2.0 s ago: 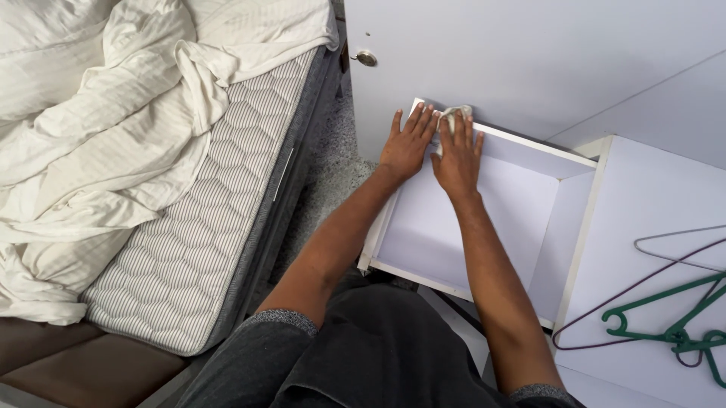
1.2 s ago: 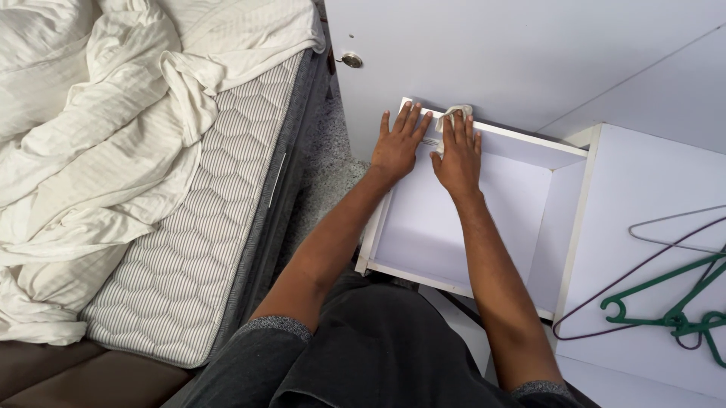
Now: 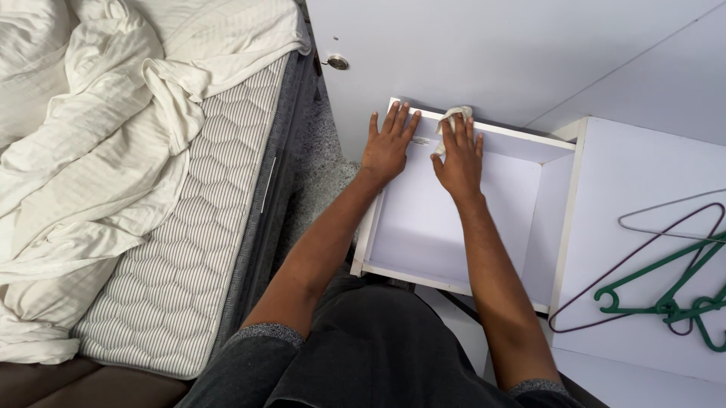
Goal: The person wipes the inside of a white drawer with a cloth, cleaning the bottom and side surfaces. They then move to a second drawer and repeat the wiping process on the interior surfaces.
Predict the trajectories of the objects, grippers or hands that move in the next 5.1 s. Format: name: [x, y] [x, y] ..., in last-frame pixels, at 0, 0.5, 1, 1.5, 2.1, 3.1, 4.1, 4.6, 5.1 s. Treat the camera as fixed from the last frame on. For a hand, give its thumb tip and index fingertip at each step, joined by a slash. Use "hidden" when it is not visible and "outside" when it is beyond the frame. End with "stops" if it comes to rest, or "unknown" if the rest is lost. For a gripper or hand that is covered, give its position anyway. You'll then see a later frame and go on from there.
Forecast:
crumpled white cloth: [455, 121] [456, 121] [461, 121] [462, 123] [468, 122] [484, 125] [536, 140] [538, 154] [523, 160]
left hand: [393, 148]/[417, 111] [396, 146]/[423, 114] [402, 149]/[426, 114] [402, 145]/[425, 112] [403, 143]/[425, 112] [404, 139]/[422, 110] [392, 129]/[401, 96] [387, 129]/[398, 101] [385, 128]/[395, 101]
right hand: [432, 156]/[444, 120] [434, 153]/[448, 119] [437, 152]/[451, 119] [442, 151]/[454, 121] [446, 153]/[461, 119] [455, 160]/[478, 117] [525, 151]/[537, 137] [524, 157]/[541, 155] [539, 162]/[530, 161]

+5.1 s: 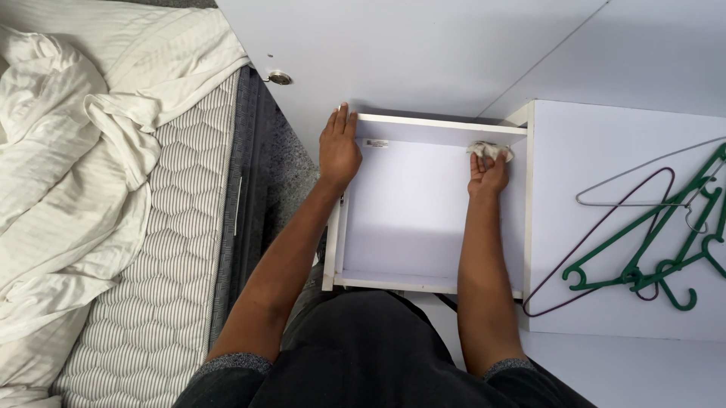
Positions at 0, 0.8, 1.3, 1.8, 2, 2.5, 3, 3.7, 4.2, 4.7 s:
crumpled white cloth: [489, 151] [494, 144] [488, 141] [487, 147] [475, 147] [485, 144] [473, 143] [473, 145] [473, 145] [474, 139]
right hand: [505, 152]/[496, 151] [485, 142]/[512, 139] [475, 143]/[487, 137] [483, 143]/[500, 144] [476, 143]/[482, 143] [484, 141]/[503, 140] [469, 145]/[476, 137] [473, 146]/[482, 142] [483, 143]/[483, 139] [471, 141]/[482, 135]

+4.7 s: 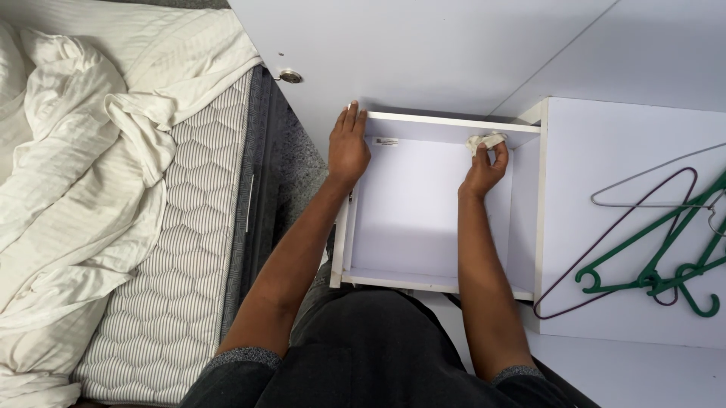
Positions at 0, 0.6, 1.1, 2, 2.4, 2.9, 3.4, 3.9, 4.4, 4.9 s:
crumpled white cloth: [485, 142] [481, 139] [474, 144] [477, 139] [474, 135] [471, 140] [468, 144] [472, 140] [469, 134] [461, 137]
right hand: [482, 144]/[494, 137] [477, 140]/[499, 136] [477, 141]/[488, 143] [477, 140]/[486, 143] [469, 138]/[478, 134] [465, 145]/[475, 139] [468, 148]/[474, 140] [469, 146]/[477, 136] [456, 143]/[468, 132] [453, 144]/[464, 133]

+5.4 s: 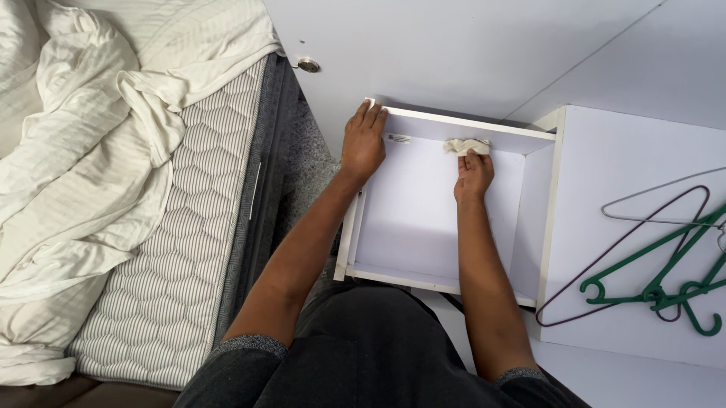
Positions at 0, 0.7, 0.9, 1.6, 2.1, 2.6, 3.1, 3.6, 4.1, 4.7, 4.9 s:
crumpled white cloth: [466, 146] [473, 145] [472, 141] [462, 140] [458, 147] [460, 141] [452, 140] [453, 148] [454, 141] [447, 136] [454, 138]
right hand: [470, 149]/[475, 145] [471, 149]/[484, 141] [465, 147]/[479, 138] [440, 156]/[466, 136] [445, 155]/[460, 140] [441, 154]/[467, 136] [428, 163]/[445, 139] [433, 159]/[456, 139] [429, 156]/[457, 138] [421, 161]/[439, 138] [422, 162]/[442, 139]

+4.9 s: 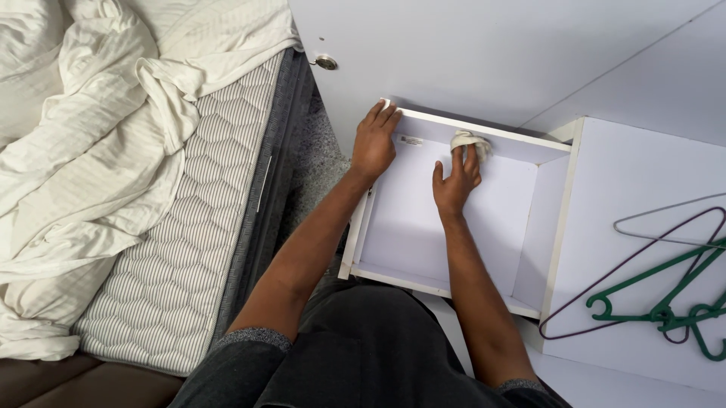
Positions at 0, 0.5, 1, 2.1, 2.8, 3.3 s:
crumpled white cloth: [471, 143] [466, 146] [472, 153] [457, 137] [456, 141] [454, 146]
right hand: [436, 165]/[458, 143] [438, 162]/[465, 144] [442, 161]/[466, 146] [450, 146]/[470, 132] [421, 160]/[446, 131] [426, 160]/[446, 137]

